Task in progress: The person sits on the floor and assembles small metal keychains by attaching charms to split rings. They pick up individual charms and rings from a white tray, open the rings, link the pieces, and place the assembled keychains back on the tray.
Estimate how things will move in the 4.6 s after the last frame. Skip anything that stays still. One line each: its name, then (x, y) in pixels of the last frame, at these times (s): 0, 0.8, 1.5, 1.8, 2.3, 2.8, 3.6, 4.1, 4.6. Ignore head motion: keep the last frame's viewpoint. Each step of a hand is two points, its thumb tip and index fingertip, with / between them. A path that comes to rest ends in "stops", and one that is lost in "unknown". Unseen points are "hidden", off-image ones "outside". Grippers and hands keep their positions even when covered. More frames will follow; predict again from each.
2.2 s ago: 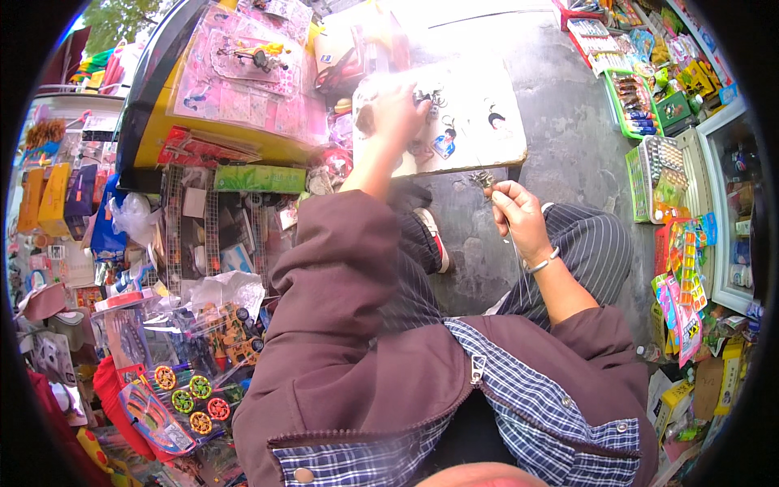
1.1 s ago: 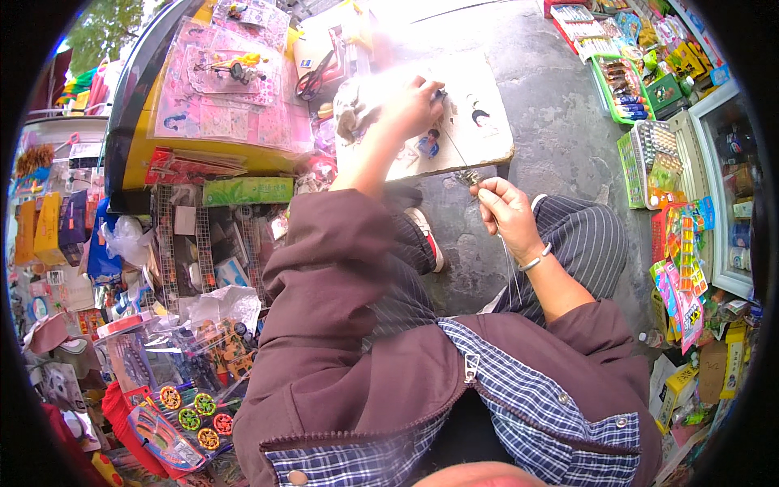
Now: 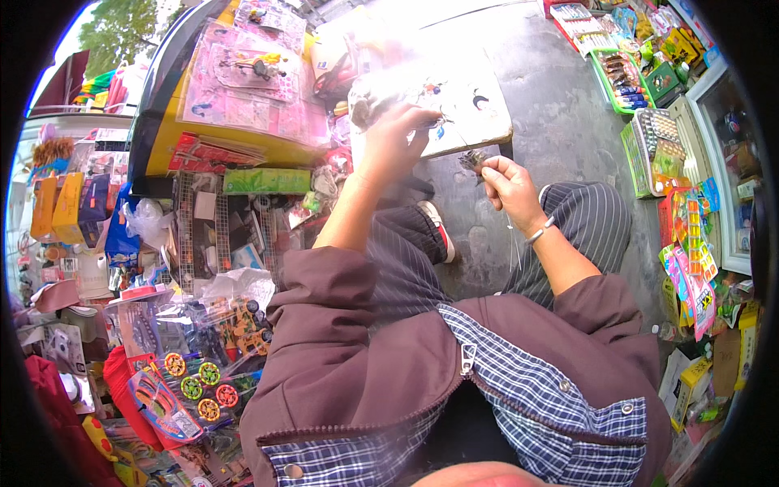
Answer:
gray cloth rag: (363, 107) (365, 105) (360, 103) (363, 101) (363, 110) (308, 132) (329, 178) stops
left hand: (424, 129)/(434, 116) (377, 123)/(364, 109) (359, 106)/(349, 93) (361, 103)/(350, 90) (351, 96)/(329, 89) (295, 149)/(285, 145) (407, 102)/(401, 91) (399, 105)/(398, 104) (422, 136)/(421, 131)

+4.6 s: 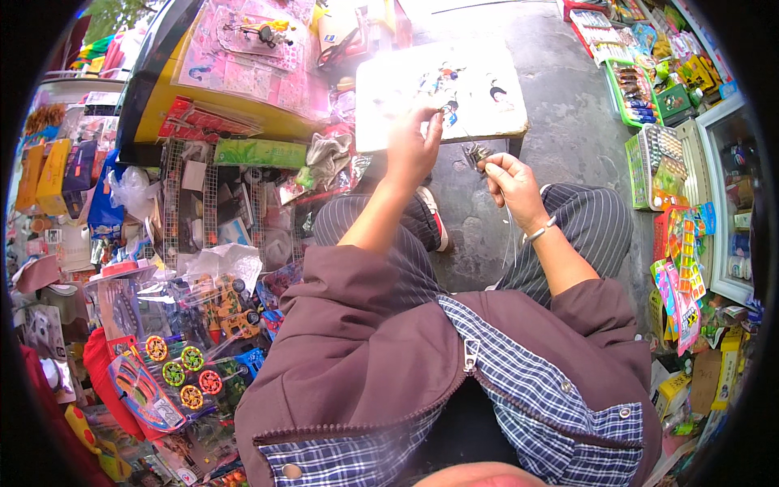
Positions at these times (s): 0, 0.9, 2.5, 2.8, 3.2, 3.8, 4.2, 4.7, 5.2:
wire with bunch of metal keychains: (481, 149) (482, 149) (484, 149) (488, 149) (508, 156) (490, 164) (485, 168) (490, 168) (494, 152)
left hand: (438, 119)/(437, 113) (440, 92)/(428, 77) (455, 85)/(444, 77) (417, 98)/(418, 96) (443, 86)/(440, 81) (411, 153)/(395, 129) (436, 147)/(418, 118) (443, 140)/(434, 117) (429, 90)/(416, 79)

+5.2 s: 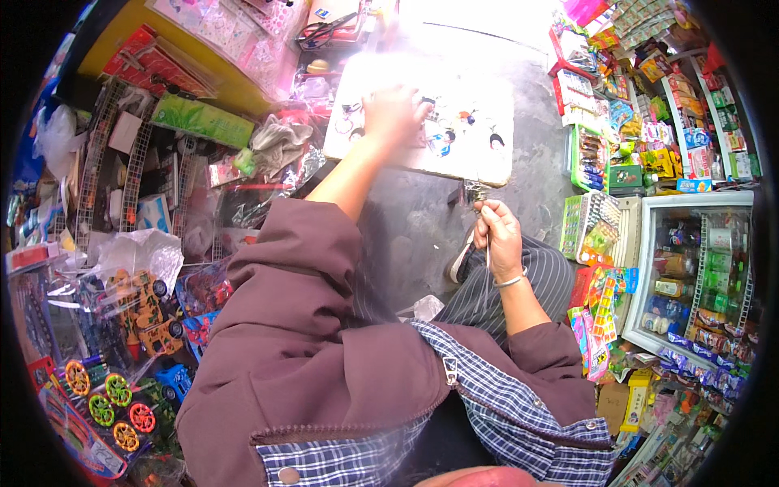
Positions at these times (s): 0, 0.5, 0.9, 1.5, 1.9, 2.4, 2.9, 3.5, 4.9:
wire with bunch of metal keychains: (475, 192) (460, 191) (463, 187) (466, 184) (476, 187) (466, 211) (438, 265) (432, 257) (432, 266)
dark pink charm keychain: (428, 107) (433, 108) (446, 119) (457, 152) (475, 175) hidden hidden hidden hidden
left hand: (425, 108)/(414, 92) (439, 113)/(429, 101) (440, 114)/(433, 109) (458, 158)/(457, 147) (473, 167)/(472, 159) (450, 181)/(452, 183) (411, 229)/(413, 233) (420, 209)/(428, 202) (404, 211)/(415, 204)
right hand: (486, 208)/(478, 206) (478, 202)/(468, 202) (480, 198)/(471, 197) (482, 198)/(473, 196) (485, 201)/(474, 199) (487, 225)/(478, 217) (494, 271)/(471, 265) (498, 255)/(485, 242) (595, 238)/(595, 220)

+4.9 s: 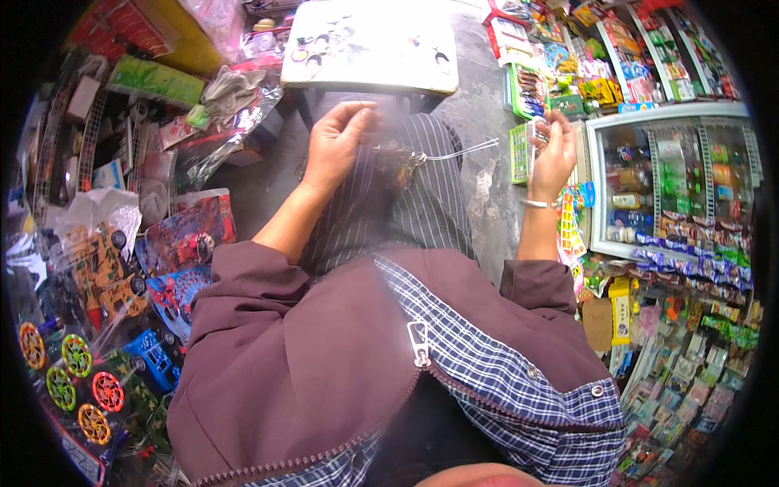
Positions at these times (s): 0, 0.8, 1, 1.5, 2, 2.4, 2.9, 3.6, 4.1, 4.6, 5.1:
black-haired white charm keychain: (442, 56) (442, 56) (442, 56) (442, 56) (442, 56) (442, 56) (442, 56) (442, 56) (432, 68) (408, 69) (379, 72)
left hand: (370, 111)/(378, 107) (364, 119)/(372, 116) (365, 124)/(373, 121) (349, 118)/(355, 118) (360, 123)/(364, 121) (369, 125)/(374, 118) (378, 120)/(381, 114) (392, 63)/(390, 62) (432, 99)/(434, 85) (405, 97)/(410, 89) (375, 63)/(375, 64)
right hand: (549, 120)/(545, 108) (475, 140)/(464, 127) (473, 141)/(463, 128) (466, 130)/(459, 118) (476, 134)/(468, 122) (407, 118)/(397, 93) (480, 114)/(462, 107) (390, 127)/(383, 125) stops

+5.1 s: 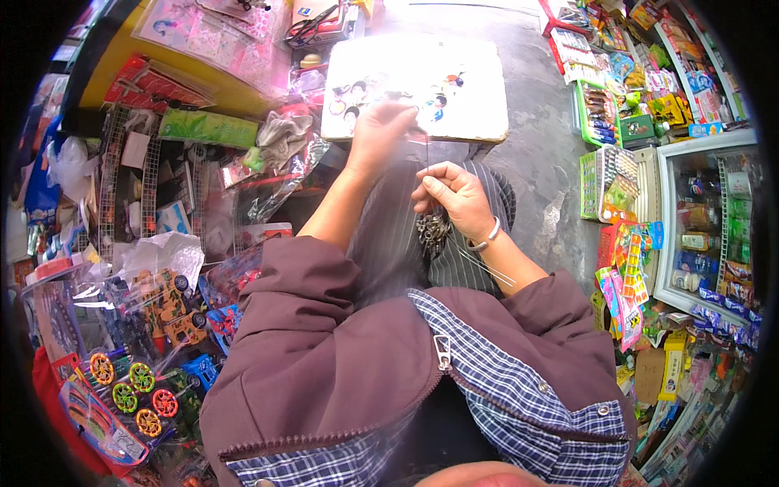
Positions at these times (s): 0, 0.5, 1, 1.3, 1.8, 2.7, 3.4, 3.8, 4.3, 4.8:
blue cartoon charm keychain: (437, 107) (437, 107) (437, 107) (437, 107) (437, 107) (437, 122) (404, 135) (418, 164) hidden hidden
orange and blue charm keychain: (454, 80) (454, 80) (448, 84) (420, 94) (416, 127) hidden hidden hidden hidden hidden
left hand: (412, 111)/(413, 110) (432, 68)/(424, 61) (448, 83)/(437, 81) (418, 87)/(417, 88) (411, 112)/(419, 111) (445, 132)/(440, 110) (400, 127)/(395, 121) (408, 150)/(410, 146) (392, 102)/(383, 88) (400, 82)/(394, 76)

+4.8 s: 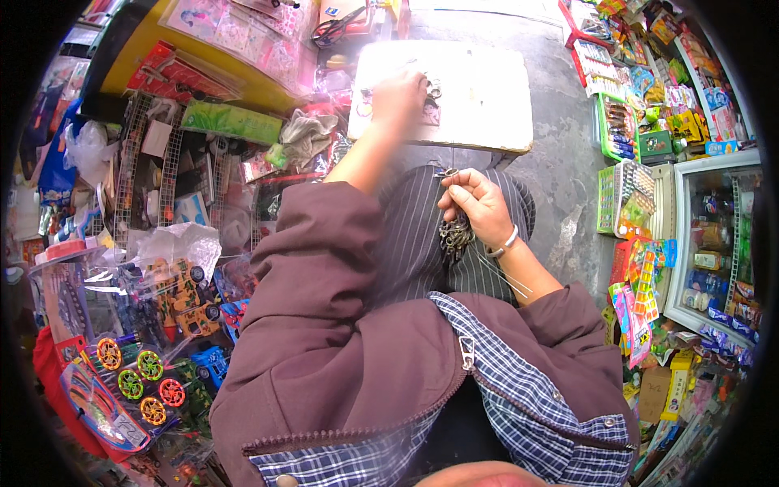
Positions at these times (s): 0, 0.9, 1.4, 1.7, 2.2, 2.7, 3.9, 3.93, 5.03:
pink cartoon charm keychain: (431, 110) (440, 137) (440, 177) (441, 177) (441, 177) (440, 178) hidden hidden hidden
left hand: (428, 86)/(422, 80) (426, 125)/(435, 128) (413, 129)/(412, 125) (423, 106)/(417, 93) (422, 100)/(415, 94) (436, 146)/(435, 137) (438, 133)/(425, 120) (437, 131)/(425, 121) (436, 150)/(440, 140)

